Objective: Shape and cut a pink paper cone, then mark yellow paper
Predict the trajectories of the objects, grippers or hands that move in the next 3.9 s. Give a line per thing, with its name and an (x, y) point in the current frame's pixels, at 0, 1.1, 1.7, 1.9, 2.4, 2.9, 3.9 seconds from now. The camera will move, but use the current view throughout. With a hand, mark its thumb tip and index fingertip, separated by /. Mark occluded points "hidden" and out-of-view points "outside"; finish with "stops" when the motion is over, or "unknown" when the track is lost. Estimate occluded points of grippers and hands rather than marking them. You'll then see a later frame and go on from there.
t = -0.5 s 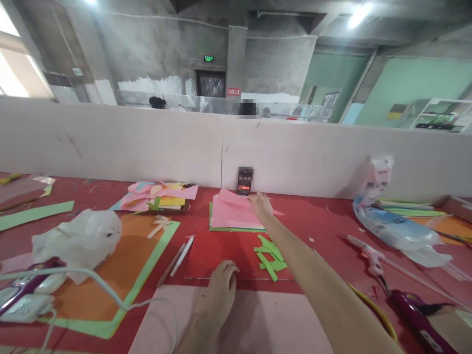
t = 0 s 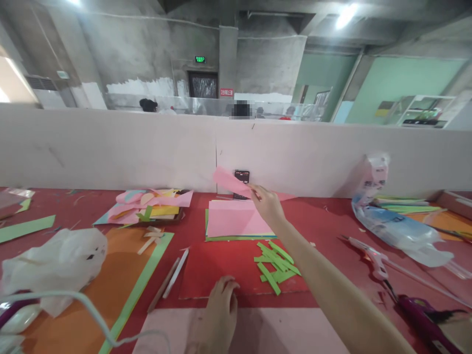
pink paper sheet: (240, 187) (246, 294) (255, 286) (255, 280) (231, 245) (233, 245) (238, 250)
pile of green paper strips: (276, 265) (276, 265) (276, 265) (276, 265) (276, 265) (286, 281) (287, 280)
left hand: (229, 295)/(237, 286) (209, 282)/(197, 263) (208, 288)/(209, 282) (213, 284)/(214, 272) (198, 271)/(196, 264) (197, 270)/(197, 262) (203, 271)/(203, 263)
right hand: (253, 192)/(246, 186) (269, 283)/(267, 284) (326, 285)/(319, 276) (306, 278)/(310, 269) (301, 279)/(294, 269) (251, 298)/(246, 278) (260, 284)/(267, 263)

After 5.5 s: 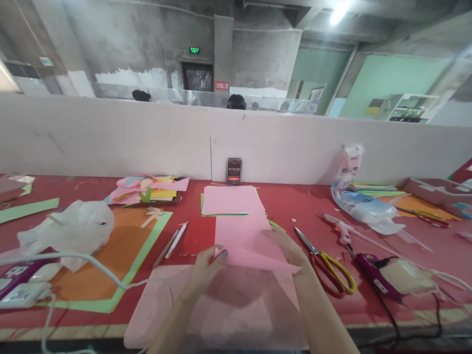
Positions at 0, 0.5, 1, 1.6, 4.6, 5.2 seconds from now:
pink paper sheet: (247, 246) (233, 251) (237, 224) (226, 229) (229, 238) (228, 239)
left hand: (225, 251)/(227, 255) (199, 280)/(204, 279) (205, 229)/(204, 234) (194, 231)/(195, 236) unknown

